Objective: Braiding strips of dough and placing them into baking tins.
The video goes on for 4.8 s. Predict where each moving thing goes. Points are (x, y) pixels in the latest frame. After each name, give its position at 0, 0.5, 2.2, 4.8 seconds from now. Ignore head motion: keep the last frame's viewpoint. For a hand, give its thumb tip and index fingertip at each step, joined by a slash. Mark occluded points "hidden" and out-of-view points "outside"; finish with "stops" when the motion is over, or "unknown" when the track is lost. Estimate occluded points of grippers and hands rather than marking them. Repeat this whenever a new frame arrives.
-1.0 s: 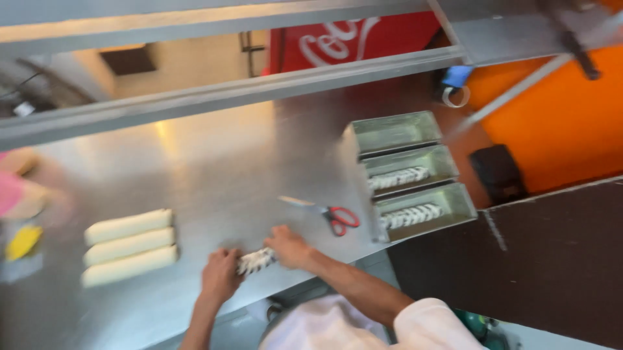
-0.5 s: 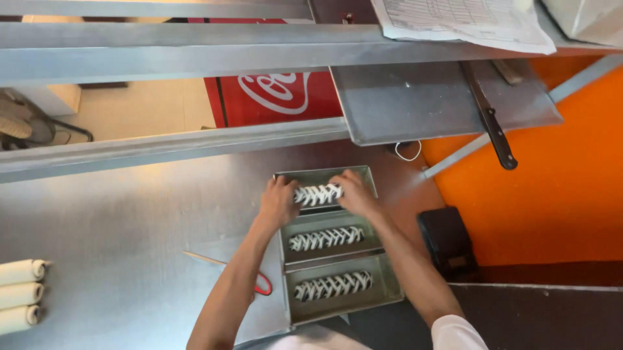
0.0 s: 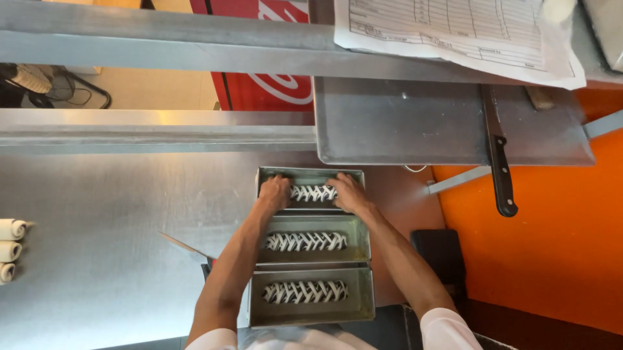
left hand: (288, 198)/(290, 191) (283, 189)/(289, 186) (288, 184)/(294, 181) unknown
right hand: (336, 203)/(328, 187) (340, 196)/(336, 188) (340, 187)/(341, 174) unknown

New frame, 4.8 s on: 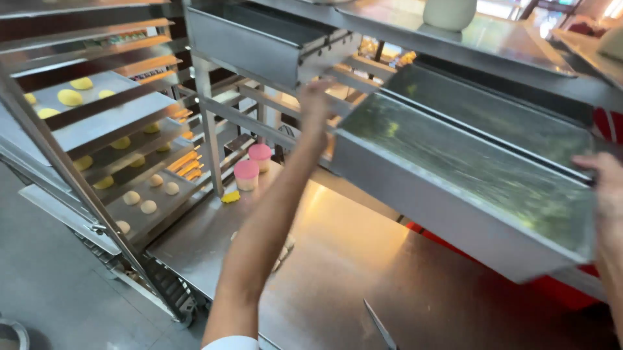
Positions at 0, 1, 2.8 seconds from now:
three-section metal loaf tin: hidden (462, 129) (272, 51)
three-section metal loaf tin: (268, 39) (261, 42) (234, 304)
left hand: (321, 81)/(328, 85) (251, 36)/(221, 55) outside

